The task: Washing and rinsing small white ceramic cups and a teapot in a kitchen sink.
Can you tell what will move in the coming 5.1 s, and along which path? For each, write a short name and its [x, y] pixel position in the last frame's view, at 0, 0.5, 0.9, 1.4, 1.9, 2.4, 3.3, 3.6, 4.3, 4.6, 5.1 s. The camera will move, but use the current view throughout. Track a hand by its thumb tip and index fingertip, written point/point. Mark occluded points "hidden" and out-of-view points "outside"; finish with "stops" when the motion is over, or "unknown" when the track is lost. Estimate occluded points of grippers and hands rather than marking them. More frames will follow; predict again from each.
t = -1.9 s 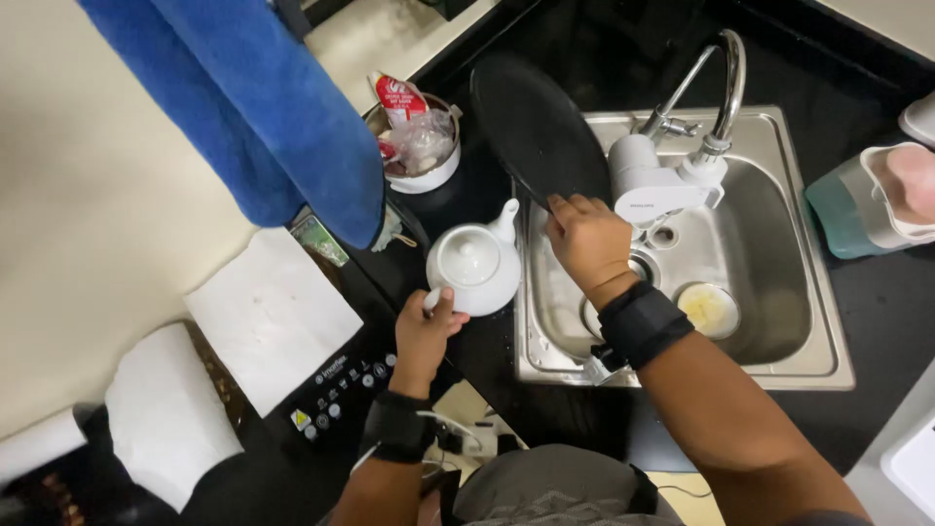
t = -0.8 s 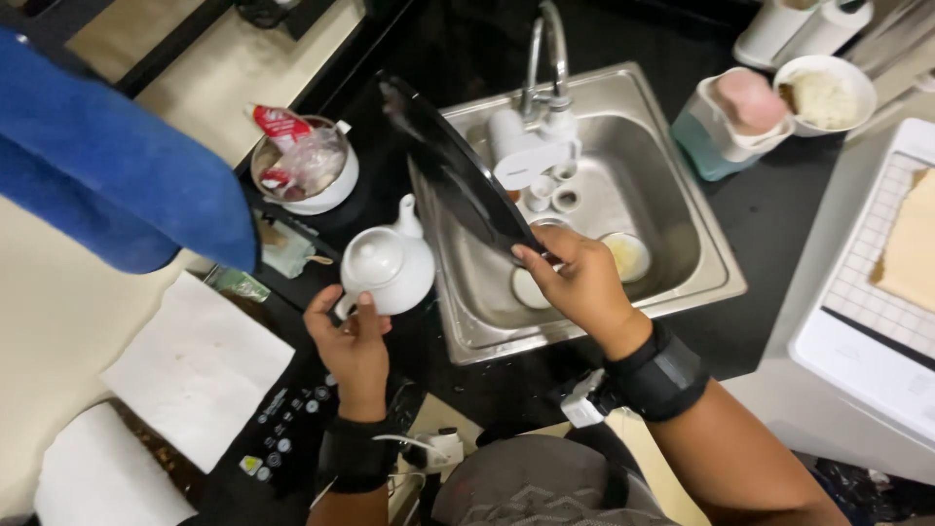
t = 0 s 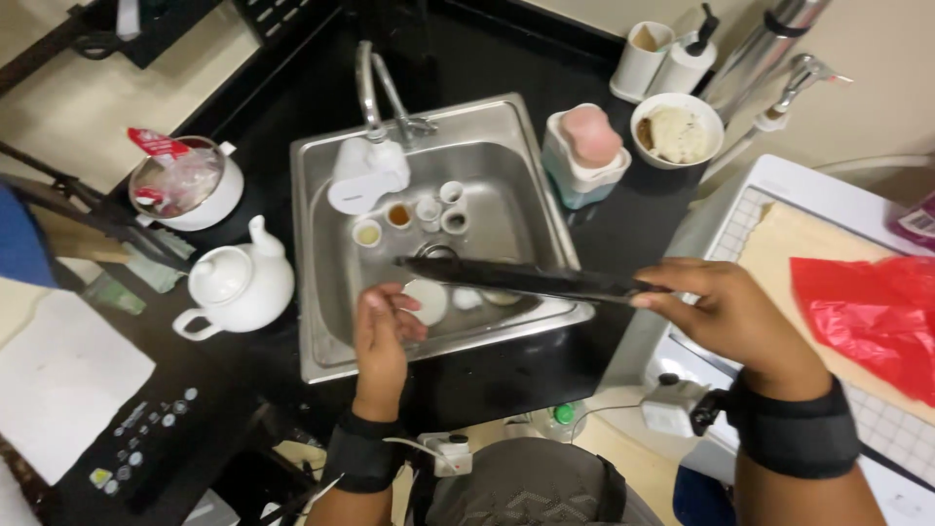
round black pan: [529, 279] [639, 273] [679, 258] [660, 260] [644, 242] [641, 229] [630, 233] [626, 236] [560, 279] [552, 262] [579, 232]
soap dispenser with pink sponge: [586, 155] [586, 155] [586, 155] [577, 139] [555, 127] [497, 151] [492, 203] stops
left hand: [372, 297]/[400, 288] [517, 273]/[508, 272] [562, 224]/[551, 209] [582, 183]/[577, 162] [563, 166]/[557, 150] [507, 188]/[499, 176] [488, 234]/[483, 225] [493, 244]/[478, 233] [433, 294]/[435, 261] [418, 333]/[401, 299] [452, 336]/[434, 306]
right hand: [642, 305]/[638, 280] [748, 313]/[735, 294] [773, 309]/[763, 294] [751, 319]/[738, 301] [720, 303]/[712, 283] [718, 275]/[714, 257] [708, 278]/[703, 256] [707, 278]/[701, 258] [667, 282]/[664, 267] [656, 271]/[643, 281] [661, 287]/[659, 313]

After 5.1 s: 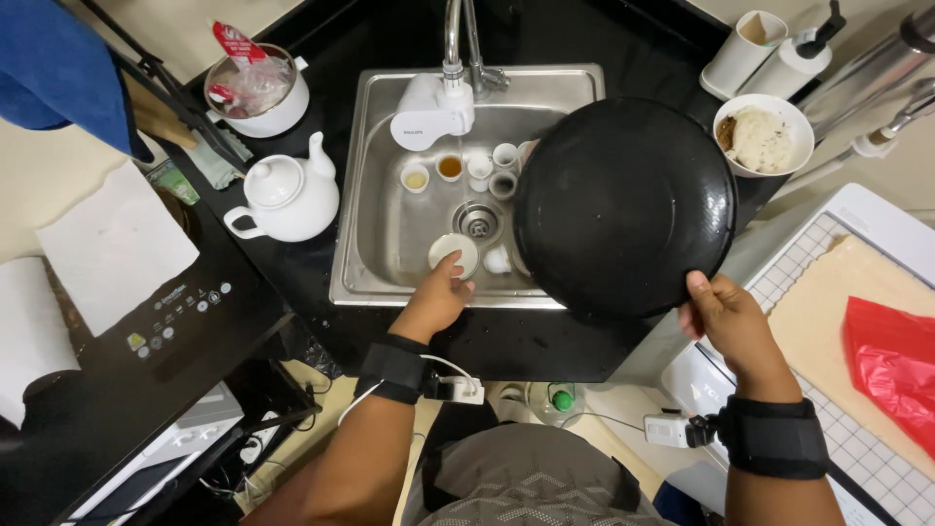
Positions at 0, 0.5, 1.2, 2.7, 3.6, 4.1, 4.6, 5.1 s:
round black pan: [625, 207] [622, 188] [600, 231] [536, 189] [686, 181] [669, 168] [666, 201] [664, 201]
left hand: [471, 287]/[459, 254] [466, 281]/[453, 253] [466, 197]/[468, 200] [452, 213]/[440, 237] [467, 241]/[459, 245] [486, 251]/[478, 244] [511, 262]/[499, 245] [516, 271]/[505, 255]
right hand: [696, 279]/[686, 305] [678, 260]/[665, 258] [689, 269]/[682, 248] [616, 211]/[608, 181] [739, 249]/[744, 237] [727, 245]/[730, 248] [721, 262]/[726, 257] [720, 266]/[725, 263]

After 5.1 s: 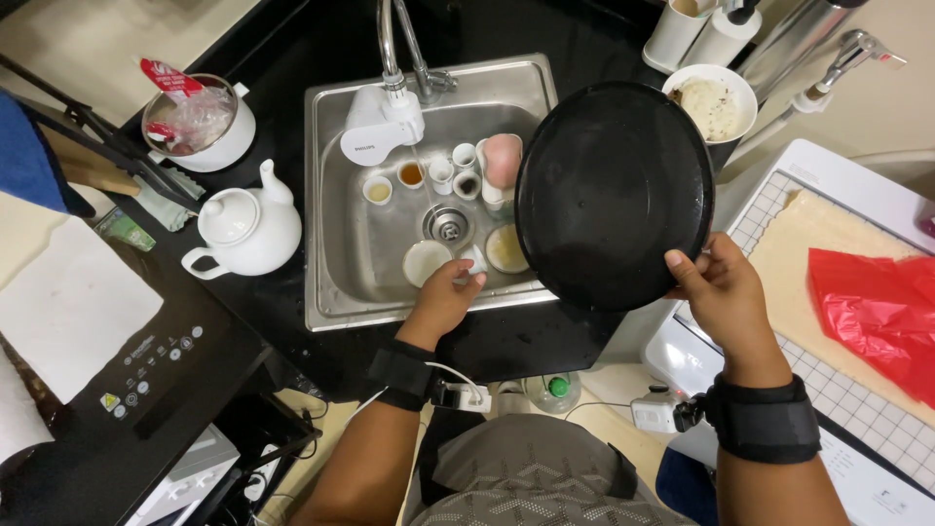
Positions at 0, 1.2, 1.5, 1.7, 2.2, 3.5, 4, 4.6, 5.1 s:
small white saucer: [427, 263] [427, 263] [427, 263] [427, 263] [427, 263] [427, 263] [427, 263] [433, 265] [418, 217]
left hand: [483, 279]/[471, 263] [527, 250]/[508, 212] [534, 246]/[521, 216] [518, 248]/[506, 220] [461, 249]/[448, 228] [365, 186]/[380, 192] [367, 191]/[380, 195] [373, 196]/[385, 201] [380, 193]/[393, 196]
right hand: [672, 256]/[679, 251] [651, 273]/[640, 258] [662, 275]/[652, 260] [663, 278]/[655, 259] [631, 276]/[624, 248] [431, 178]/[426, 170] [465, 260]/[456, 263] [473, 270]/[473, 271] [447, 246]/[461, 241]

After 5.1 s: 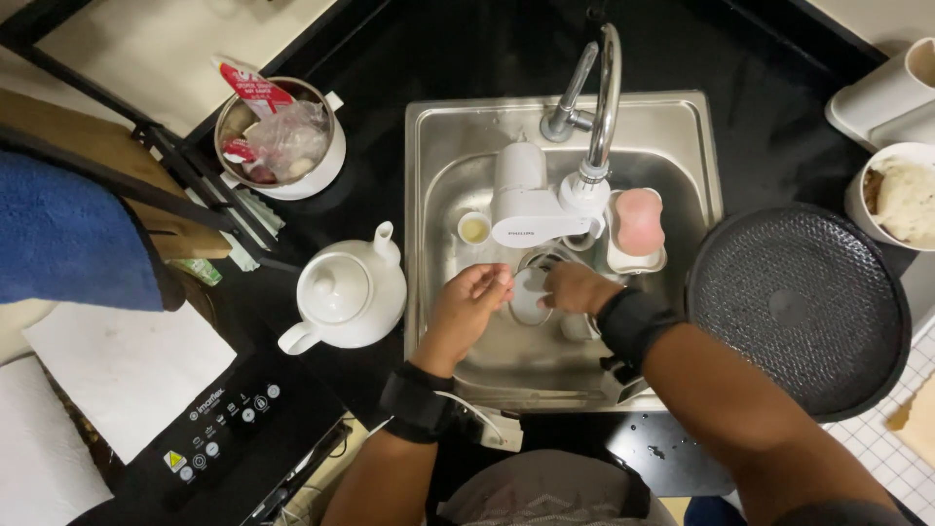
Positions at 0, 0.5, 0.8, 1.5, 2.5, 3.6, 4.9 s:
small white saucer: [532, 295] [535, 271] [527, 255] [531, 258] [551, 252] [479, 325] [521, 301]
left hand: [501, 276]/[508, 271] [500, 277]/[508, 273] [503, 267]/[490, 244] [500, 265]/[489, 236] [517, 266]/[516, 247] [449, 317]/[448, 303] [585, 287]/[587, 287]
right hand: [541, 305]/[555, 297] [562, 257]/[554, 255] [558, 243]/[557, 239] [565, 253]/[548, 239] [558, 241]/[564, 250] [501, 333]/[504, 334] [670, 312]/[652, 296]

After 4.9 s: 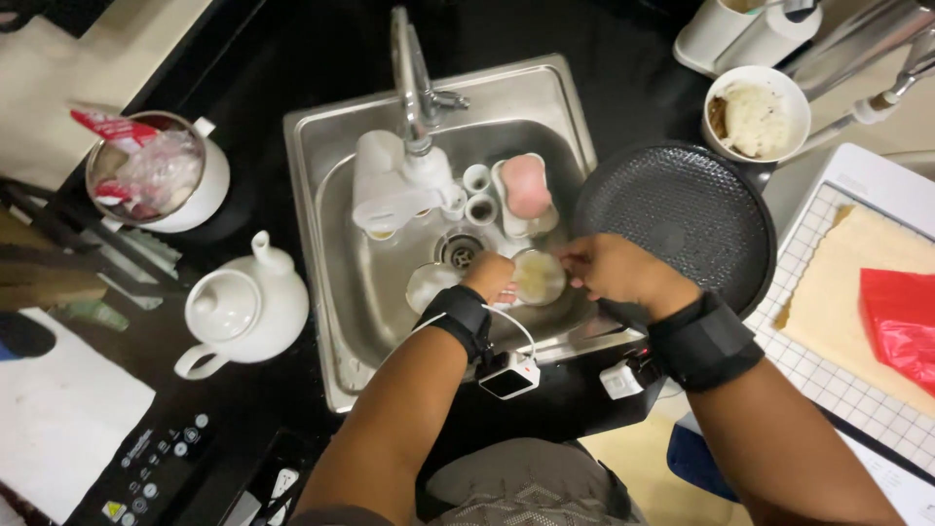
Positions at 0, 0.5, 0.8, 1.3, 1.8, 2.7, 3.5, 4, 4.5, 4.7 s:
small white saucer with yellowish residue: [536, 278] [540, 279] [546, 277] [548, 266] [535, 272] [454, 221] [449, 215] [444, 224] stops
left hand: [514, 265]/[518, 265] [522, 273]/[527, 270] [530, 272]/[535, 275] [534, 281]/[540, 286] [504, 269]/[507, 271] [437, 252]/[444, 238] [436, 246]/[438, 234] [429, 248]/[431, 235] [419, 250]/[424, 238] [424, 250]/[424, 236]
right hand: [572, 269]/[557, 258] [578, 254]/[564, 250] [583, 253]/[568, 245] [581, 254]/[570, 247] [559, 262]/[551, 253] [493, 221]/[492, 206] [484, 215]/[484, 197] [481, 234]/[478, 214] [475, 237]/[464, 212] [480, 241]/[466, 213]

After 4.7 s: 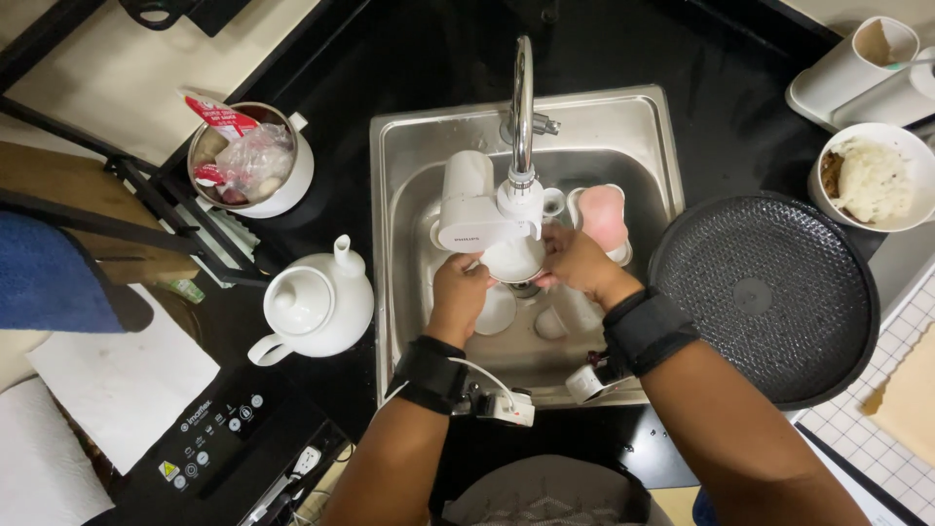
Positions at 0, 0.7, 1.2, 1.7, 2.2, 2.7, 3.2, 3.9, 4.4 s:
small white saucer with yellowish residue: [513, 254] [509, 255] [520, 260] [535, 249] [511, 256] [526, 254] stops
left hand: [485, 265]/[486, 250] [490, 245]/[494, 244] [503, 243]/[516, 239] [507, 250]/[520, 244] [484, 244]/[494, 236] [490, 245]/[499, 235] [497, 246]/[500, 238] [494, 248]/[499, 237] [494, 250]/[507, 256]
right hand: [542, 265]/[531, 233] [526, 257]/[530, 248] [539, 279]/[512, 247] [580, 241]/[564, 223] [563, 285]/[505, 246] [549, 244]/[544, 213] [558, 244]/[551, 210] [563, 266]/[534, 252] [550, 246]/[547, 224]

